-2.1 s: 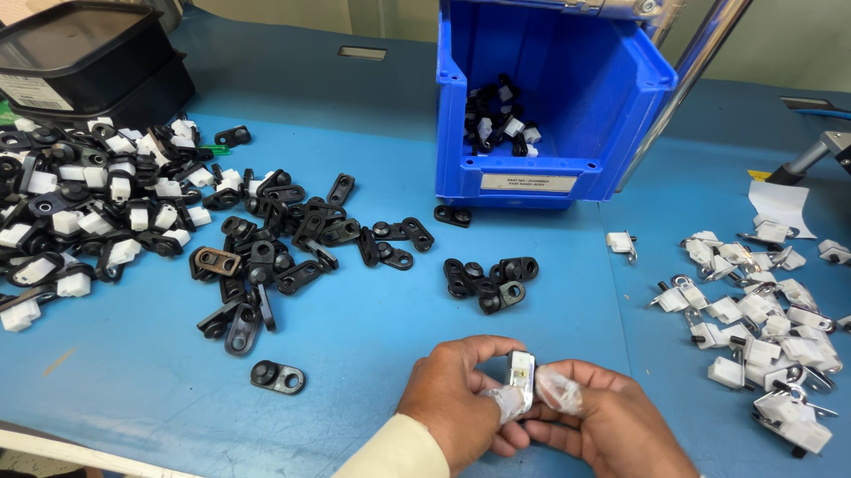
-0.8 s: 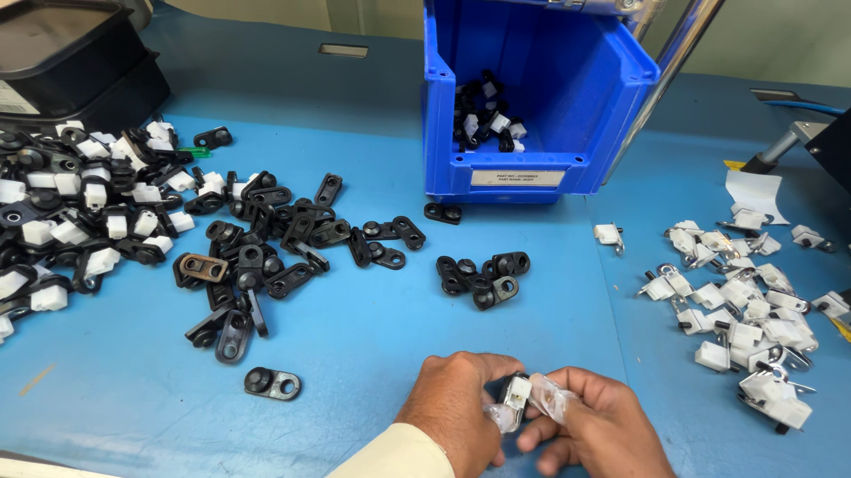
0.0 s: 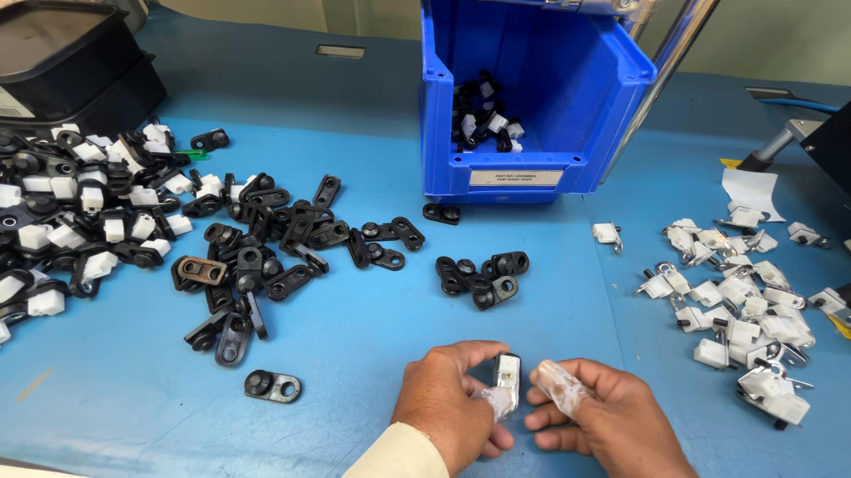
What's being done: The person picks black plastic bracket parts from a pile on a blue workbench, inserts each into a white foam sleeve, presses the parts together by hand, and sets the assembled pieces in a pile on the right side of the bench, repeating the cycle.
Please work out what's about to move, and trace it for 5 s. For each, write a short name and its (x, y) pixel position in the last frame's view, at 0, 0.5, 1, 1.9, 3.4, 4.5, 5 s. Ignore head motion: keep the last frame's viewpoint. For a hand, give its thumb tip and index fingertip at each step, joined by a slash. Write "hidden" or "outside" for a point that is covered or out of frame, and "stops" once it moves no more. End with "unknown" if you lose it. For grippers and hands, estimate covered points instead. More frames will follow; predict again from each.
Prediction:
black bracket with white clip assembly: (507, 378) (516, 384) (517, 374) (521, 364) (501, 331) (505, 363) (510, 363)
left hand: (482, 413)/(502, 352) (486, 414)/(512, 351) (514, 375)/(519, 349) (520, 353)/(530, 346) (507, 328)/(498, 330) (495, 341)/(506, 335) (514, 348)/(516, 339)
right hand: (550, 374)/(539, 382) (544, 381)/(536, 395) (547, 372)/(542, 365) (549, 363)/(527, 360) (544, 359)/(544, 324) (538, 362)/(524, 367) (537, 374)/(527, 370)

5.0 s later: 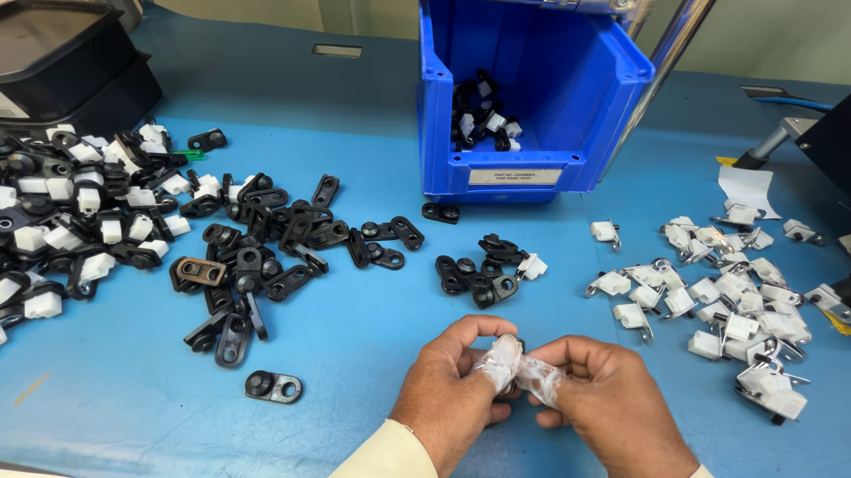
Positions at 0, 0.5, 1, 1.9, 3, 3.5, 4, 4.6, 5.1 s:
black bracket with white clip assembly: (509, 361) (511, 366) (518, 369) (510, 374) (518, 367) (519, 382) (515, 368) (533, 361) (527, 364)
left hand: (514, 347)/(516, 338) (509, 351)/(522, 341) (518, 361)/(525, 354) (520, 383)/(510, 362) (511, 350)/(512, 342) (518, 384)/(518, 358) (534, 355)/(505, 353) (521, 337)/(510, 336) (543, 366)/(538, 346)
right hand: (536, 372)/(527, 369) (531, 372)/(525, 374) (532, 380)/(524, 377) (550, 381)/(527, 378) (541, 376)/(533, 381) (542, 399)/(532, 393) (535, 397)/(541, 374) (560, 389)/(552, 374) (554, 389)/(543, 381)

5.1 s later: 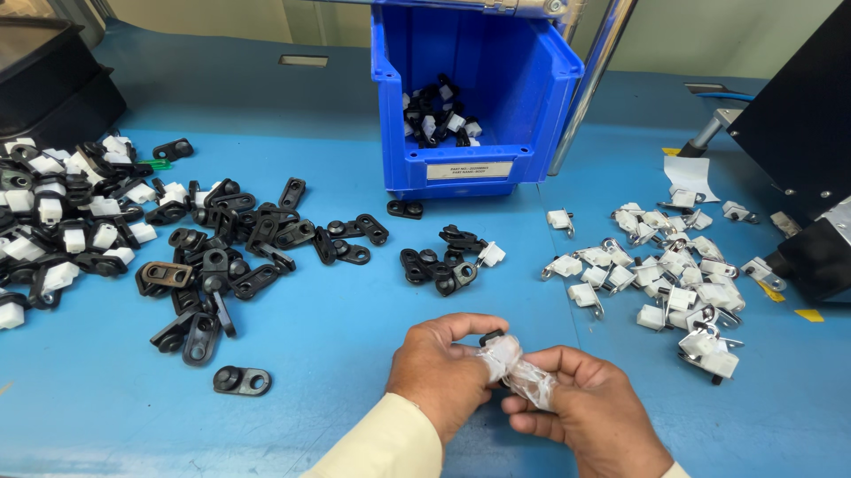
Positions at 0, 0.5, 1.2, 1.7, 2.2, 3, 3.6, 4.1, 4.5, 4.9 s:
black bracket with white clip assembly: (496, 351) (505, 343) (499, 333) (501, 331) (500, 338) (507, 345) (509, 342) (471, 81) (471, 89) (471, 89)
left hand: (508, 349)/(504, 332) (499, 328)/(493, 320) (492, 322)/(482, 316) (487, 327)/(479, 323) (482, 339)/(479, 328) (494, 340)/(493, 342) (499, 365)/(498, 342) (389, 346)/(405, 338) (385, 284)/(384, 275) (417, 285)/(409, 243)
right hand: (523, 373)/(513, 367) (544, 384)/(526, 339) (548, 341)/(522, 350) (536, 351)/(521, 351) (530, 385)/(520, 352) (537, 344)/(529, 331) (548, 343)/(531, 340) (553, 225)/(543, 214) (585, 296)/(567, 269) (501, 263)/(504, 246)

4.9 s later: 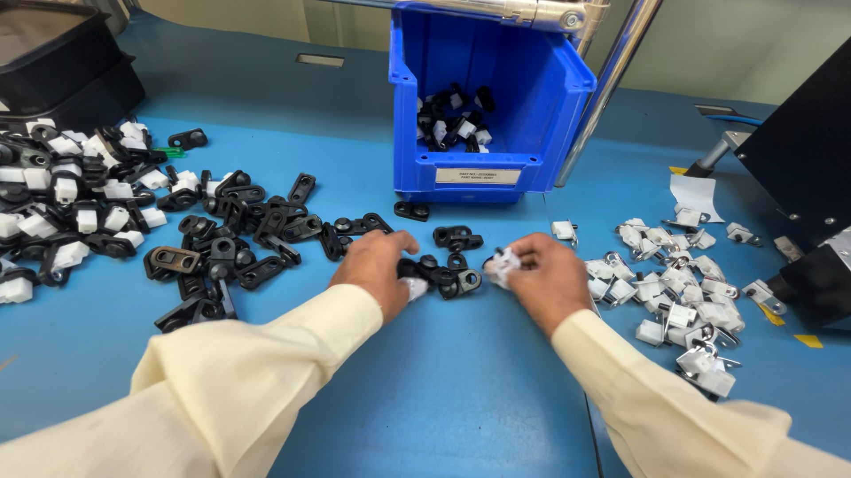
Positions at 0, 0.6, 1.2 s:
white clip with metal tab: (503, 263) (523, 343) (512, 341)
black plastic bracket: (411, 271) (418, 316) (425, 345)
left hand: (418, 287)/(413, 246) (420, 331)/(408, 313) (429, 334)/(420, 325)
right hand: (503, 270)/(506, 254) (527, 363)/(526, 309) (520, 355)/(517, 315)

